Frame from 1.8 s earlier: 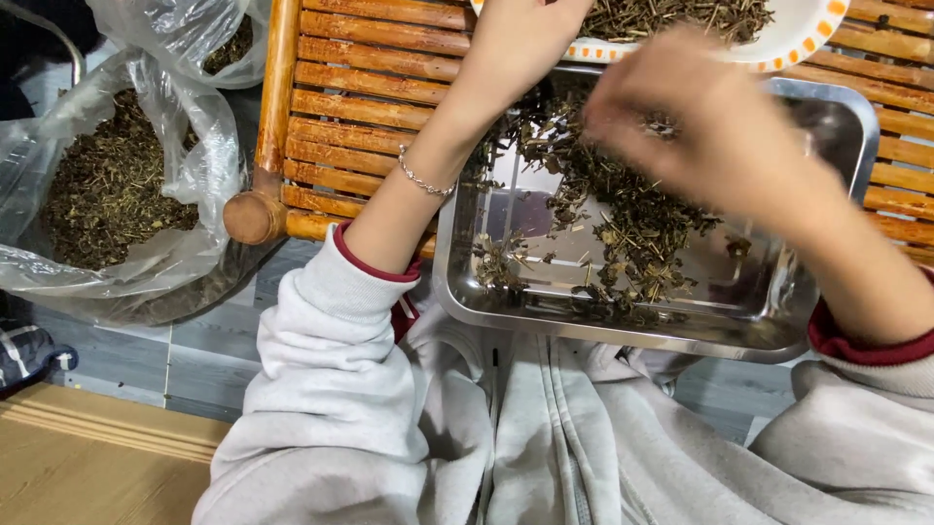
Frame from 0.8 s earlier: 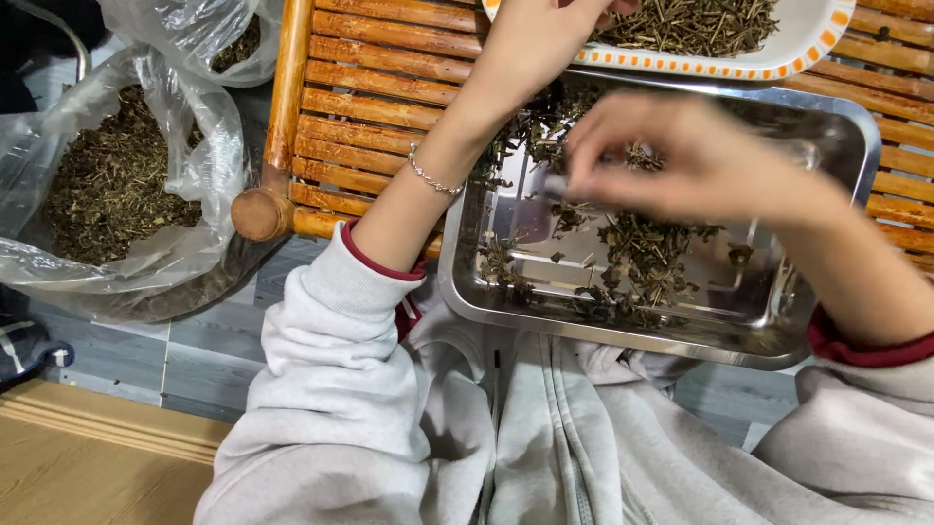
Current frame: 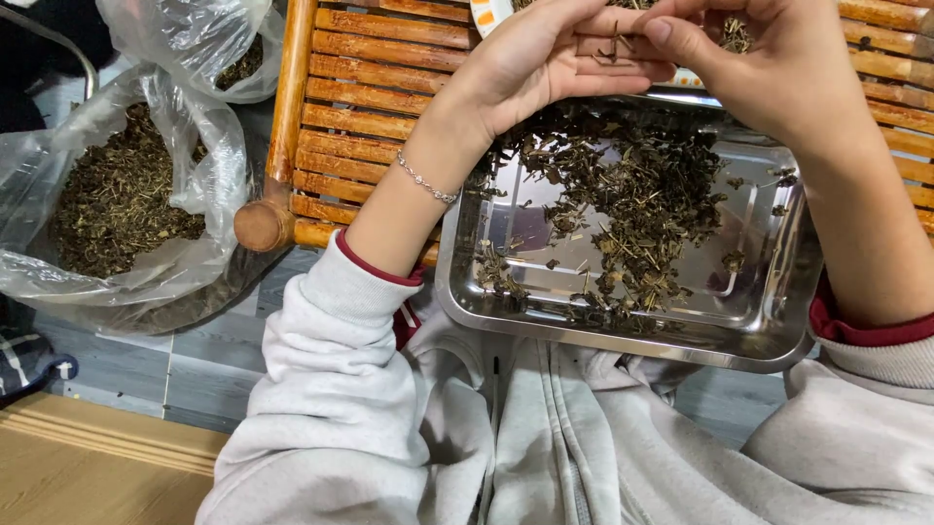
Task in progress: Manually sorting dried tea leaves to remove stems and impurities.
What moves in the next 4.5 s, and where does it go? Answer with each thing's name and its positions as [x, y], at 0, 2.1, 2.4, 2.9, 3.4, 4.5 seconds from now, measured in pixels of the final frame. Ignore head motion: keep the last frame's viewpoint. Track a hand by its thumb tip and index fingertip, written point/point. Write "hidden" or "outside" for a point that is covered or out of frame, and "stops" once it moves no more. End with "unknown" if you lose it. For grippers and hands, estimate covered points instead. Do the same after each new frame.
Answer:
left hand: outside/[664, 25] outside outside outside unknown
right hand: [651, 26]/[647, 19] [526, 187]/[535, 174] [621, 47]/[621, 53] [628, 28]/[623, 29] [541, 160]/[544, 147] [639, 44]/[644, 19]

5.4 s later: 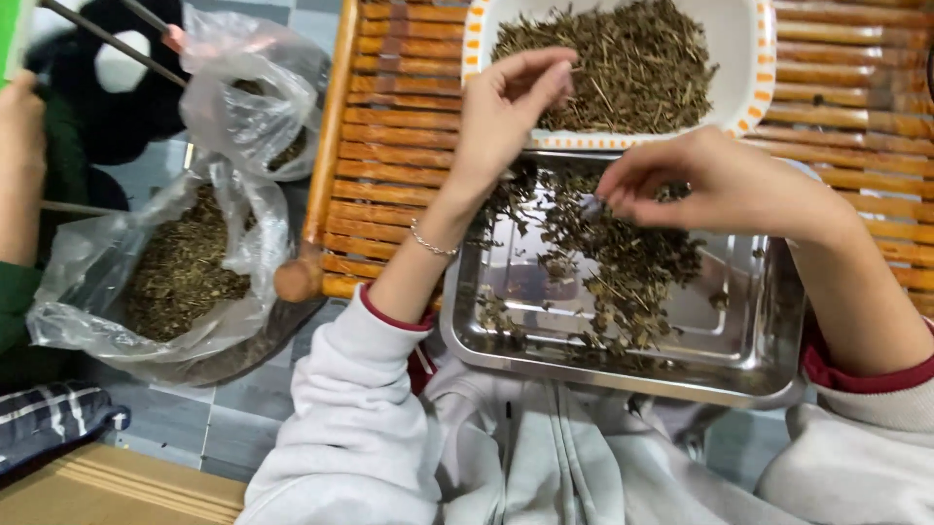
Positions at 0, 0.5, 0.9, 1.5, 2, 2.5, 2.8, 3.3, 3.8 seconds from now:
left hand: [567, 77]/[575, 58] [577, 84]/[585, 55] [592, 100]/[618, 94] [597, 106]/[627, 126] [602, 125]/[623, 123] [599, 135]/[623, 117] [602, 138]/[624, 124] [603, 131]/[628, 131] [607, 129]/[629, 168]
right hand: [624, 217]/[600, 201] [574, 227]/[581, 216] [577, 228]/[582, 231] [610, 138]/[609, 136] [594, 153]/[608, 142] [636, 264]/[632, 261] [614, 300]/[624, 283] [614, 266]/[609, 267] [612, 157]/[608, 139]

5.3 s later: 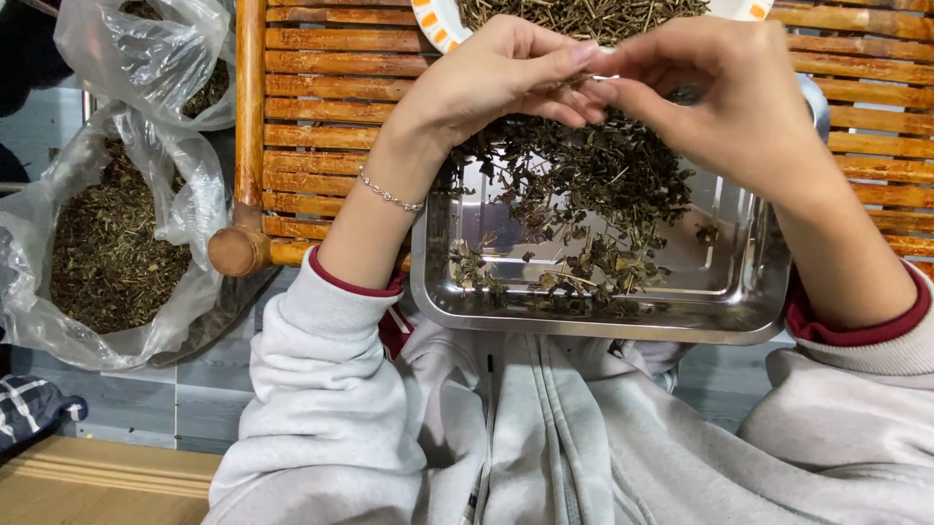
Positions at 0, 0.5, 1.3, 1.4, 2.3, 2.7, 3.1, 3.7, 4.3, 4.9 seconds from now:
left hand: [593, 55]/[618, 75] [590, 72]/[612, 63] [592, 77]/[612, 85] [592, 77]/[609, 92] [593, 59]/[622, 57] [590, 64]/[621, 53] [589, 61]/[622, 49] [586, 55]/[623, 45] [590, 59]/[621, 50] [553, 11]/[570, 13]
right hand: [595, 93]/[597, 75] [573, 237]/[567, 223] [612, 167]/[601, 161] [618, 135]/[603, 128] [636, 184]/[616, 170] [626, 99]/[625, 94] [595, 86]/[600, 77] [591, 72]/[597, 59] [600, 68]/[602, 59] [621, 141]/[617, 141]

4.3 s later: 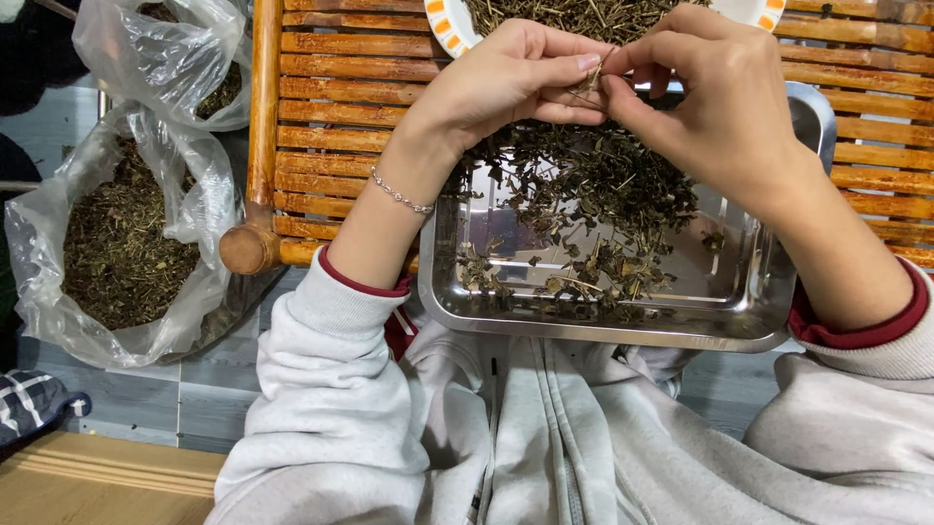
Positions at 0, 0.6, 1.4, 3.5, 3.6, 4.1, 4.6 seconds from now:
left hand: [601, 66]/[631, 57] [564, 18]/[581, 21] [582, 30]/[611, 34] [579, 25]/[601, 51] [575, 20]/[599, 43] [575, 41]/[595, 24] [559, 36]/[595, 23]
right hand: [610, 75]/[612, 66] [630, 146]/[626, 146] [562, 282]/[572, 275] unknown

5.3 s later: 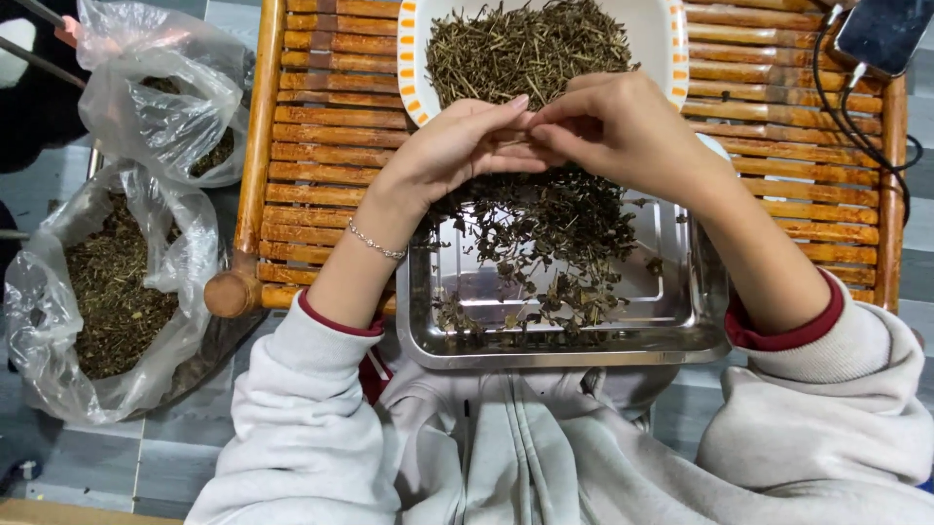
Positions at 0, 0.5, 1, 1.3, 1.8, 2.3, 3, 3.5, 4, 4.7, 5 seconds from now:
small bunch of tea stems: hidden [534, 124] [530, 124] [532, 126] [514, 138] [520, 136] [519, 146] [540, 140] [530, 146] stops
left hand: [532, 106]/[552, 132] [530, 127]/[554, 107] [518, 132]/[553, 110] [528, 121]/[556, 112] [532, 104]/[560, 137] [534, 111]/[561, 123] [535, 110]/[555, 136] [539, 154]/[563, 128] [538, 119]/[564, 130] [540, 126]/[565, 133] [542, 128]/[567, 130]
right hand: [538, 136]/[530, 130] [492, 295]/[490, 277] [471, 287]/[442, 272] [468, 274]/[473, 269] [552, 123]/[536, 121] [586, 222]/[578, 213] [541, 141]/[539, 127] [595, 217]/[607, 219] [570, 201]/[580, 195] [559, 206]/[580, 199] [557, 182]/[561, 173]

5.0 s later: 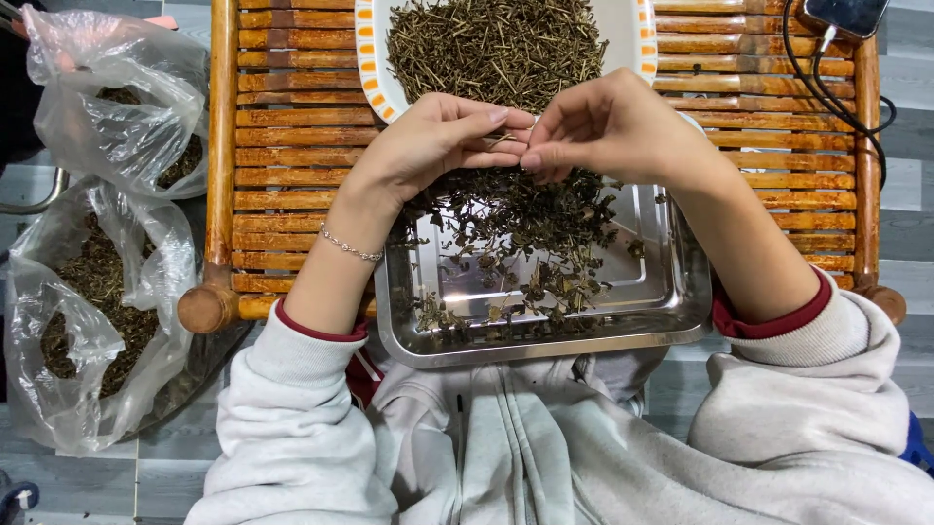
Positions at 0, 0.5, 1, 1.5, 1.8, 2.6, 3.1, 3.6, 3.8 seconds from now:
left hand: [507, 118]/[533, 117] [513, 128]/[530, 128] [515, 147]/[528, 143] [519, 155]/[535, 154] [497, 87]/[529, 144] [496, 70]/[486, 5] [521, 120]/[536, 110] [521, 137]/[534, 141] [515, 133]/[531, 111]
right hand: [526, 172]/[529, 162] [526, 112]/[529, 110] [522, 111]/[523, 110] [535, 112]/[538, 105] [503, 138]/[505, 131] [556, 162]/[565, 165] [540, 163]/[539, 168] [517, 156]/[513, 151] [529, 157]/[515, 132]

